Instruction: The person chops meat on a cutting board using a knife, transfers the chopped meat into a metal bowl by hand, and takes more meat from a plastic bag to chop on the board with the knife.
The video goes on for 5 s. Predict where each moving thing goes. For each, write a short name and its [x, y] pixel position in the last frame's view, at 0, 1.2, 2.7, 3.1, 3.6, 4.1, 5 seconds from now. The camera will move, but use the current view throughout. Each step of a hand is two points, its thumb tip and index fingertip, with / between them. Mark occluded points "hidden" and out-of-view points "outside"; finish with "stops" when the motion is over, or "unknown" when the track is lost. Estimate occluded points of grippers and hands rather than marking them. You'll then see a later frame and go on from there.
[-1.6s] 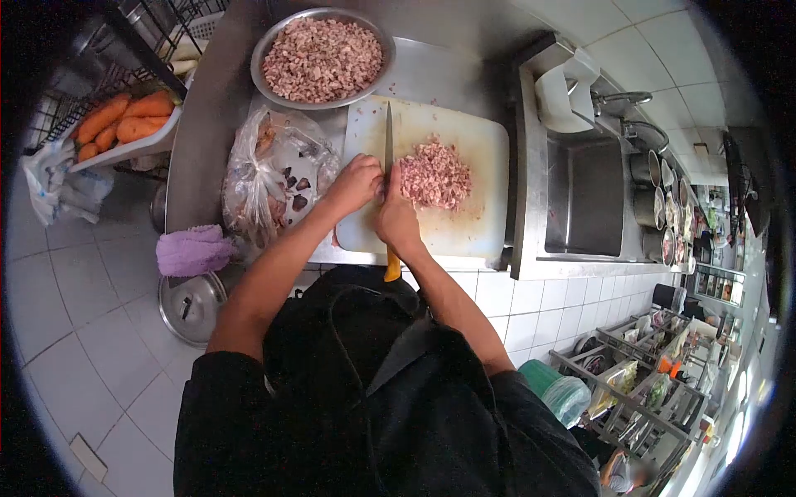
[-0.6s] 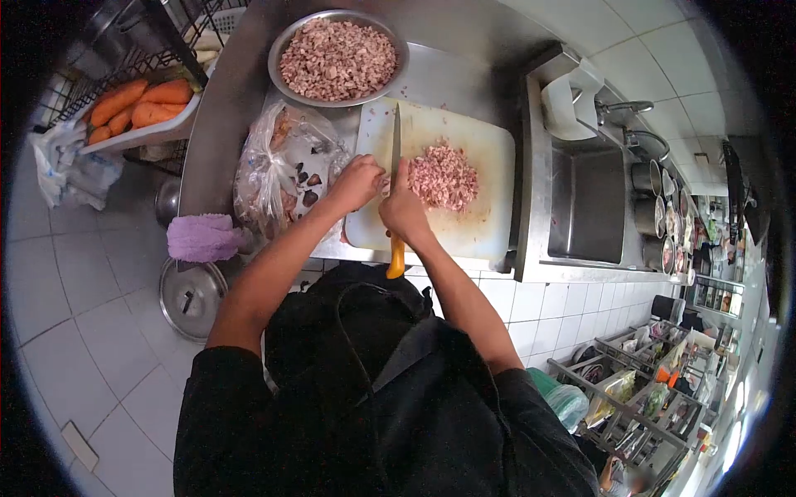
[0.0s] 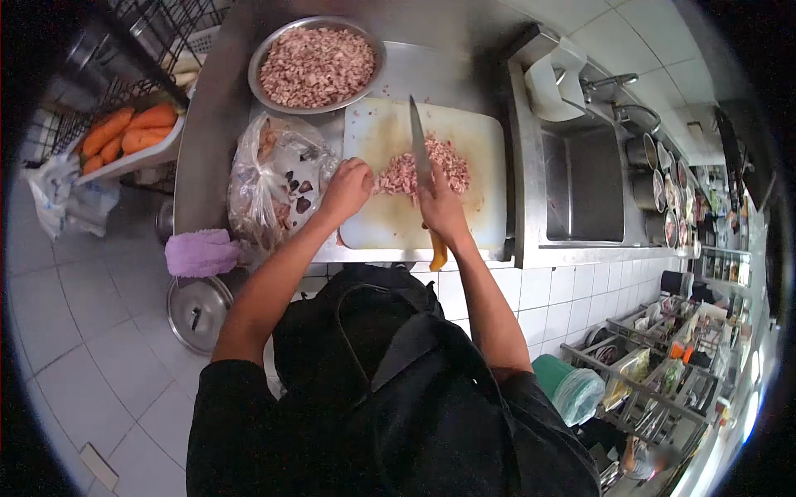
yellow-handled knife: [425, 181] [466, 216] [434, 154] [492, 219] [493, 213] [495, 215] [482, 217]
pile of chopped meat: [429, 171] [439, 152] [437, 169] [437, 169] [437, 169] [437, 169] [439, 182]
left hand: [368, 181]/[369, 175] [451, 160]/[441, 144] [390, 54]/[390, 42] [413, 125]/[409, 114] [396, 93]/[393, 89] [397, 87]/[398, 86] [408, 120]/[404, 109]
right hand: [423, 191]/[433, 161] [467, 245]/[469, 208] [428, 192]/[436, 156] [484, 256]/[494, 223] [491, 252]/[499, 221] [495, 264]/[503, 231] [491, 255]/[491, 221]

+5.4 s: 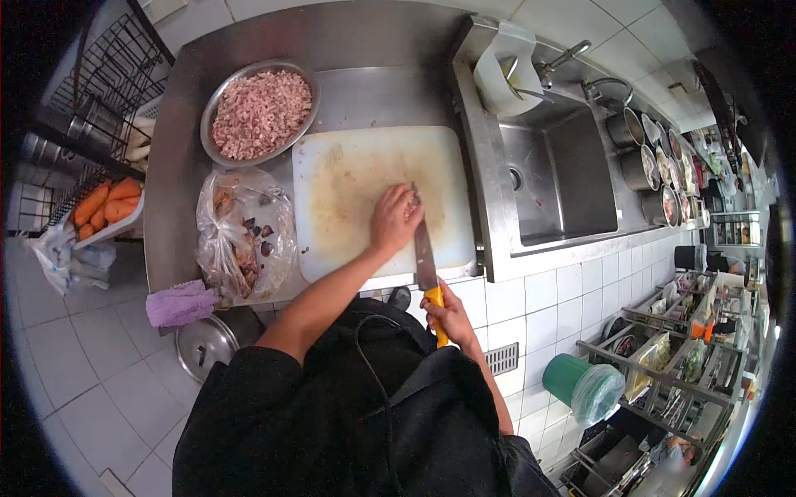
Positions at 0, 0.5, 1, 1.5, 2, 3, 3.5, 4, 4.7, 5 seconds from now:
yellow-handled knife: [425, 267] [370, 222] [344, 188] [426, 235] [418, 251] [411, 285] [314, 177] [305, 148] [422, 201] [426, 208]
pile of chopped meat: [407, 209] [348, 158] [265, 96] hidden hidden hidden hidden hidden hidden hidden
left hand: [419, 207]/[411, 193] [349, 145]/[342, 137] [273, 86]/[264, 78] [342, 147]/[343, 142] [361, 218]/[362, 209] [380, 240]/[376, 223] [260, 102]/[259, 96] [291, 129]/[283, 118] [255, 111]/[254, 107] [262, 137]/[264, 139]
right hand: [426, 306]/[429, 277] [374, 262]/[375, 225] [348, 229]/[352, 191] [424, 273]/[432, 244] [440, 300]/[433, 268] [429, 322]/[420, 293] [327, 212]/[317, 185] [307, 174]/[304, 155] [422, 247]/[426, 222] [428, 245]/[429, 223]

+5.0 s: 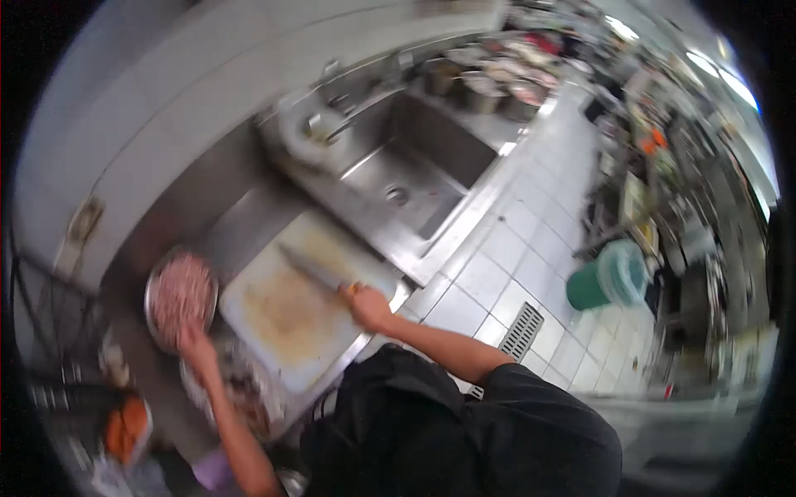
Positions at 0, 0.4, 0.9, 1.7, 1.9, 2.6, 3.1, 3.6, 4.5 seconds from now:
yellow-handled knife: [331, 280] [333, 283] [343, 280] [340, 282] [343, 282] [341, 287] [344, 286] [342, 287] [360, 289]
long piece of cooked meat: hidden hidden hidden hidden hidden [205, 383] [206, 391] [182, 403] [274, 305]
left hand: [189, 317]/[193, 317] [246, 390]/[242, 385] [250, 409]/[240, 408] [241, 375]/[225, 368] [221, 388]/[202, 390] [218, 383]/[204, 388] [224, 405]/[203, 398] [196, 416]/[175, 393] [285, 287]/[272, 282]
right hand: [354, 303]/[343, 288] [356, 307]/[343, 286] [364, 300]/[352, 280] [366, 303]/[355, 281] [369, 304]/[358, 281] [363, 310]/[354, 285] [366, 309]/[355, 284] [365, 309]/[354, 284] [384, 311]/[376, 287]

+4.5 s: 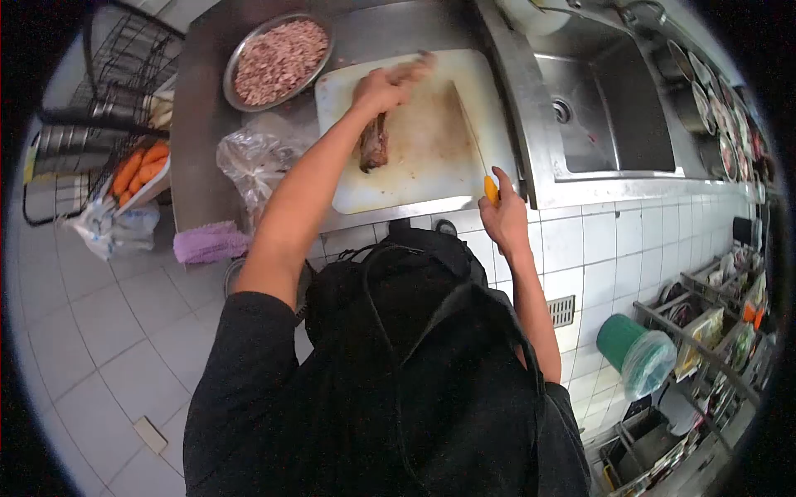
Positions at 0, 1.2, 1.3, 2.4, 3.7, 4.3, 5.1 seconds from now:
yellow-handled knife: [481, 159] [475, 182] [475, 188] [442, 119] [469, 125] [500, 165] [504, 198]
small dark meat trimmings: hidden hidden hidden [437, 104] [442, 77] [465, 122] [466, 119]
left hand: [403, 102]/[391, 90] [427, 124]/[424, 116] [428, 122]/[425, 114] [428, 123]/[428, 114] [413, 141]/[414, 127] [443, 114]/[452, 108] [467, 125]/[467, 122]
right hand: [487, 199]/[497, 170] [483, 225]/[492, 225] [482, 227]/[491, 227] [443, 142]/[453, 139] [468, 134]/[475, 137] [497, 175]/[494, 181] [501, 212]/[502, 213]

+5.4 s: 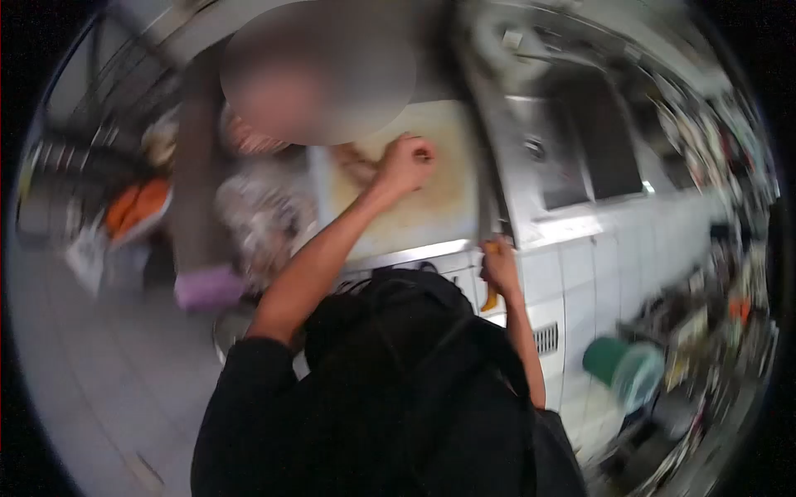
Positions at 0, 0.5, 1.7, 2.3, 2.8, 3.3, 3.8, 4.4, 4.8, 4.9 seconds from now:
yellow-handled knife: [489, 226] [468, 206] [473, 241] [485, 238] [474, 250] [450, 260] [437, 249] [407, 203] [424, 230] [424, 231]
long piece of cooked meat: [361, 168] [361, 168] [367, 167] [392, 148] [387, 185] stops
small dark meat trimmings: [422, 154] [283, 231] hidden hidden hidden hidden hidden hidden hidden hidden
left hand: [428, 166]/[428, 159] [295, 237]/[293, 230] [403, 183]/[415, 169] [359, 143]/[359, 136] [349, 215]/[336, 200] [375, 204]/[365, 187] [382, 190]/[379, 185] stops
right hand: [481, 245]/[483, 247] [467, 224]/[468, 228] [469, 257]/[469, 264] [484, 254]/[488, 257] [478, 269]/[484, 268] [460, 282]/[466, 275] [449, 274]/[454, 271] [418, 226]/[421, 220] [433, 249]/[437, 242] [435, 256]/[439, 247]

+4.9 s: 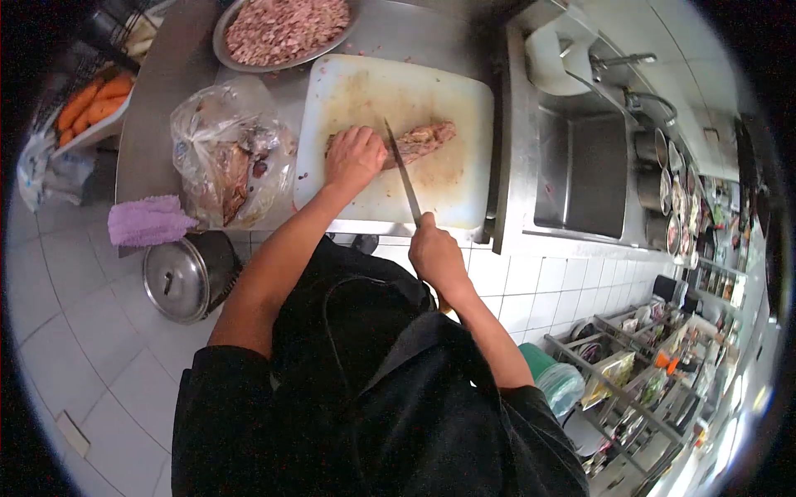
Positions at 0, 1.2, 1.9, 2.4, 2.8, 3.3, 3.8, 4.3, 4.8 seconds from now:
yellow-handled knife: [414, 207] [471, 239] [467, 238] [458, 237] [453, 216] [468, 189] [459, 237] [452, 215] [451, 180]
long piece of cooked meat: [388, 149] [345, 119] stops
cut chunk of cooked meat: hidden [431, 144] [440, 165] stops
left hand: [380, 148]/[375, 145] [422, 155]/[412, 147] [441, 141]/[439, 132] stops
right hand: [419, 238]/[425, 229] [468, 255]/[473, 256] [465, 260]/[471, 257] [457, 264]/[462, 259] [452, 247]/[458, 240] [464, 209]/[473, 205] [458, 273]/[466, 270] [452, 248]/[457, 243] [449, 198]/[457, 189]

